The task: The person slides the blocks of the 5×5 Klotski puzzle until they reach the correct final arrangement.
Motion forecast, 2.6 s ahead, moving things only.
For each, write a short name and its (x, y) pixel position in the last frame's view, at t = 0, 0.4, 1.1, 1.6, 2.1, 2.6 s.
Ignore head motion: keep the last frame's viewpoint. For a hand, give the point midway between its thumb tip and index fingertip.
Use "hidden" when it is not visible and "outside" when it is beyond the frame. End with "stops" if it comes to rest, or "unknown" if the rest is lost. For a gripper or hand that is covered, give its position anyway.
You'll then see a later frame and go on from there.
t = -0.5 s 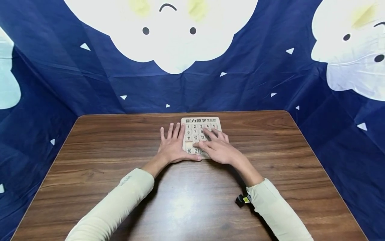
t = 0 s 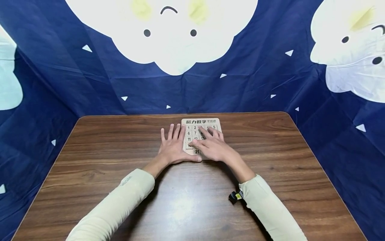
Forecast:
wooden number tile 21: (197, 152) (196, 152) (189, 152) stops
wooden number tile 23: hidden hidden (211, 151) (211, 151) (210, 151) (203, 152)
right hand: (186, 142) (192, 148) (201, 146) (200, 146) (208, 149) (208, 147)

